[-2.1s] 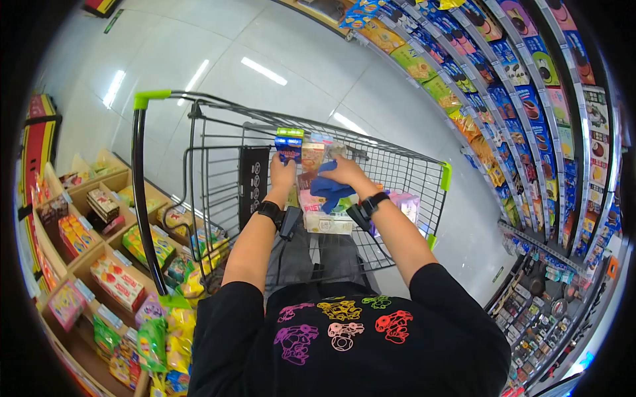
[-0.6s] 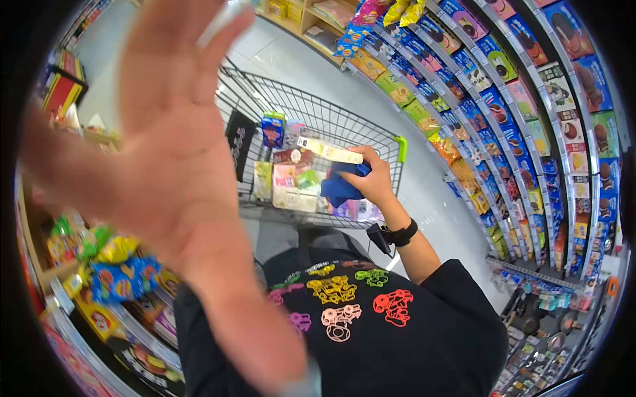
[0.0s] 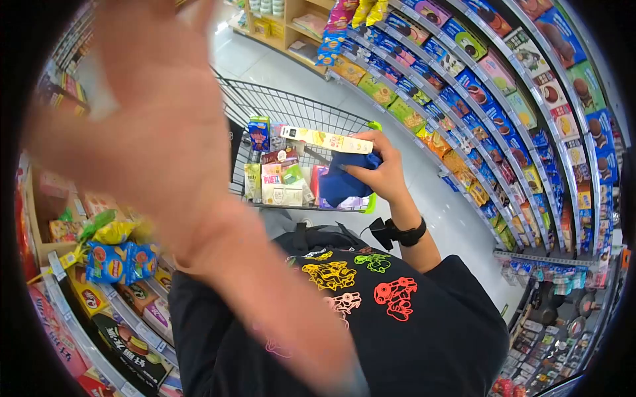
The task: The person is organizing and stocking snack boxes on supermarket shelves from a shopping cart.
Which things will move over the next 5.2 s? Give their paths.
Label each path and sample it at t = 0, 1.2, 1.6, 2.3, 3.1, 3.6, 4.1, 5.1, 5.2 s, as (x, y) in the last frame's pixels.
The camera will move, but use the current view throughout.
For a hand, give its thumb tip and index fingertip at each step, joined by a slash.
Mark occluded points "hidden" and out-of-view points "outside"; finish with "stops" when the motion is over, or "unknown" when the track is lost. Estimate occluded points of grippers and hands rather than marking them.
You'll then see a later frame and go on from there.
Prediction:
blue cleaning cloth: (347, 178) (367, 130) (342, 147) (343, 159) (313, 184) (300, 191) (299, 181) (258, 137) (259, 132)
cream Pocky box: (326, 140) (339, 104) (315, 101) (321, 119) (292, 148) (286, 173) (276, 185) stops
left hand: (304, 279)/(173, 23) (327, 128)/(346, 120) (304, 118)/(324, 111) (340, 129)/(346, 114) (280, 138)/(299, 138) (284, 171)/(288, 186) (262, 157)/(263, 164) (249, 132)/(246, 124) (250, 127)/(245, 114)
right hand: (348, 167)/(355, 141) (364, 149)/(374, 120) (345, 175)/(342, 147) (347, 166)/(357, 117) (325, 166)/(316, 163) (293, 177)/(296, 179) (290, 172)/(299, 171) (256, 137)/(264, 119) (259, 132)/(269, 111)

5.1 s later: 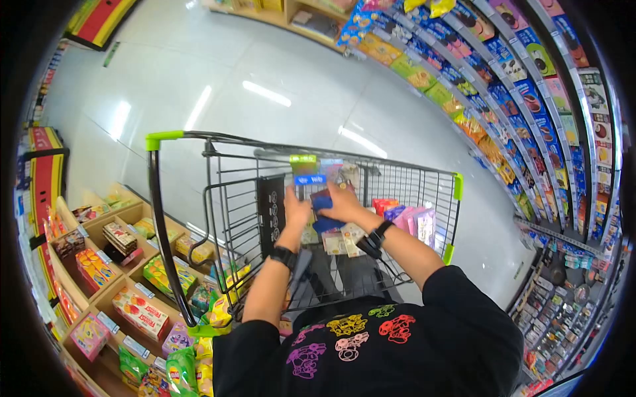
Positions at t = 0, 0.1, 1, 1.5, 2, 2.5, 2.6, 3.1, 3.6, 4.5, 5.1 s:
blue cleaning cloth: (325, 211) (335, 220) (490, 360) (487, 365) (452, 383) (415, 357) (422, 375) (424, 351) (445, 385) (435, 343) (442, 359)
dark blue Pocky box: (310, 187) (318, 193) (474, 325) (465, 311) (440, 331) (418, 306) (435, 304) (433, 325) (422, 392) (389, 328) (411, 287)
left hand: (305, 198)/(294, 183) (316, 209)/(302, 189) (495, 349)/(503, 355) (487, 360)/(494, 319) (468, 388)/(476, 359) (450, 366)/(432, 351) (459, 360)/(448, 347) (463, 387)/(458, 367) outside outside (438, 347)/(442, 334)
right hand: (322, 212)/(324, 181) (333, 218)/(340, 185) (485, 359)/(499, 355) (503, 353)/(518, 343) (461, 375)/(485, 375) (427, 354)/(443, 333) (442, 369)/(468, 350) (435, 348)/(453, 320) (449, 377)/(473, 381) (461, 334)/(456, 318) (450, 355)/(462, 340)

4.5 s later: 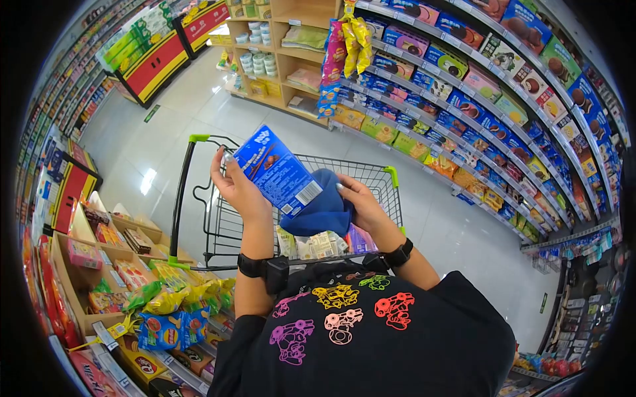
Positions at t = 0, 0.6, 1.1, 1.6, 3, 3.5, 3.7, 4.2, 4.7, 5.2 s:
blue cleaning cloth: (324, 208) (323, 207) (351, 231) (347, 251) (332, 206) (394, 275) (413, 308) (507, 318) (534, 287) (531, 246)
dark blue Pocky box: (275, 172) (297, 167) (325, 214) (335, 235) hidden (331, 225) stops
light blue panda Pocky box: hidden hidden (303, 193) (303, 193) (310, 200) (367, 275) (394, 312) (481, 328) (514, 301) (517, 258)
left hand: (231, 157)/(222, 149) (304, 176)/(306, 170) (331, 224)/(328, 215) (323, 238)/(323, 243) (297, 196)/(294, 187) (386, 281)/(362, 276) (405, 321)/(390, 315) (493, 334)/(480, 328) (526, 306)/(514, 304) (528, 256)/(519, 255)
right hand: (338, 190)/(328, 176) (323, 193)/(319, 168) (341, 217)/(340, 210) (342, 238)/(346, 234) (321, 185)/(318, 185) (370, 261)/(368, 255) (392, 313)/(386, 310) (504, 319)/(502, 337) (531, 286)/(535, 301) (529, 251)/(528, 258)

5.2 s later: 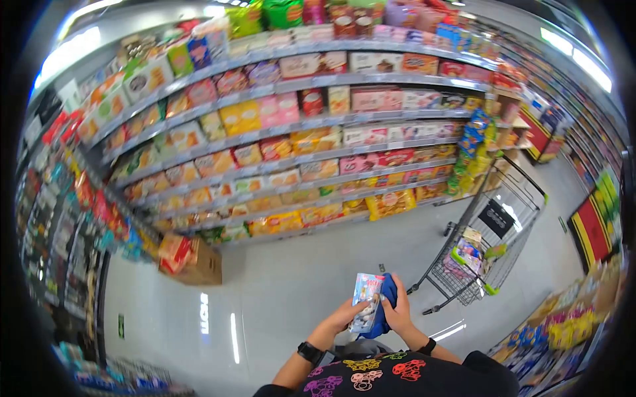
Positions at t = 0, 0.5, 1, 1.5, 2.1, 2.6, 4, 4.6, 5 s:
blue cleaning cloth: (383, 306) (312, 332) (280, 331) (265, 332) (299, 346) (284, 344) (299, 203) (274, 175) (253, 160)
light blue panda Pocky box: (366, 302) (302, 309) (280, 310) (256, 305) (292, 327) (275, 315) (288, 195) (271, 181) (261, 179)
left hand: (368, 300)/(373, 301) (297, 303)/(302, 304) (275, 307)/(293, 301) (250, 298)/(269, 292) (292, 331)/(303, 309) (274, 319)/(282, 300) (291, 200)/(287, 185) (272, 173)/(274, 169) (260, 171)/(263, 172)
right hand: (385, 297)/(395, 276) (309, 319)/(316, 301) (278, 323)/(280, 298) (269, 334)/(261, 313) (306, 319)/(309, 306) (287, 323)/(289, 311) (302, 180)/(301, 182) (280, 159)/(281, 161) (251, 159)/(255, 152)

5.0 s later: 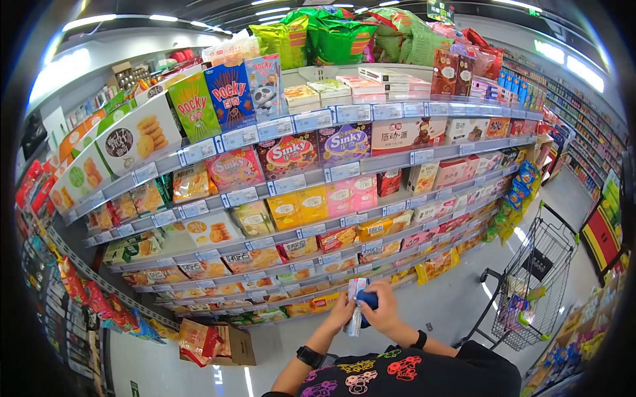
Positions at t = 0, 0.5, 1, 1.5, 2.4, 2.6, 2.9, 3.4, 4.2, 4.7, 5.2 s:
blue cleaning cloth: (368, 303) (358, 311) (350, 330) (359, 345) (375, 325) (369, 335) (369, 348) (359, 357) (273, 377) (244, 385) (257, 377)
light blue panda Pocky box: (356, 305) (343, 307) (330, 301) (332, 307) (361, 309) (346, 320) (351, 350) (347, 351) (270, 370) (245, 380) (260, 383)
left hand: (353, 296)/(352, 291) (340, 294)/(344, 296) (325, 289)/(326, 289) (331, 296)/(332, 295) (356, 300)/(374, 303) (336, 311)/(356, 311) (342, 334)/(357, 331) (330, 339)/(347, 336) (247, 359)/(264, 354) (220, 370)/(234, 364) (234, 371)/(249, 367)
right hand: (362, 301)/(369, 290) (351, 297)/(358, 291) (343, 306)/(354, 286) (344, 315)/(352, 299) (372, 335)/(368, 307) (369, 343)/(357, 321) (361, 343)/(353, 323) (352, 352)/(347, 336) (266, 373)/(259, 360) (236, 383)/(229, 370) (245, 365)/(242, 355)

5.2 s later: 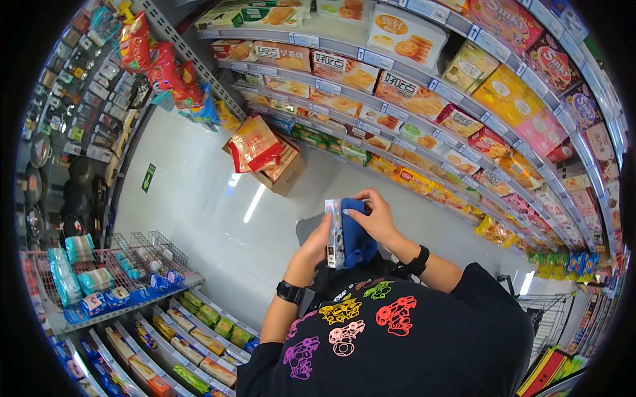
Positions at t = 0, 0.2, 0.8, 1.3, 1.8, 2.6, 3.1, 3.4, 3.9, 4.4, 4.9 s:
blue cleaning cloth: (357, 234) (362, 234) (449, 282) (479, 331) (494, 343) (520, 339) (512, 341) (509, 335) (514, 327) (516, 326) (537, 350)
cream Pocky box: hidden hidden hidden hidden hidden (519, 324) (519, 324) (519, 324) (519, 325) (514, 325) (539, 346)
light blue panda Pocky box: (334, 233) (347, 235) (435, 262) (495, 296) (509, 323) (522, 341) (517, 342) (508, 339) (510, 345) (510, 345) hidden
left hand: (328, 211)/(347, 214) (344, 214)/(363, 217) (452, 265)/(453, 257) (508, 293)/(506, 290) (515, 323)/(515, 317) (533, 335)/(532, 336) (524, 340)/(525, 342) (518, 334)/(515, 335) (524, 328)/(520, 325) (516, 324)/(512, 324) (541, 348)/(534, 349)
right hand: (351, 212)/(356, 198) (356, 220)/(363, 208) (464, 257)/(469, 253) (494, 309)/(489, 303) (509, 330)/(505, 328) (527, 341)/(524, 339) (520, 342)/(515, 339) (515, 337)/(509, 336) (517, 328)/(511, 328) (517, 329)/(511, 328) (536, 356)/(534, 357)

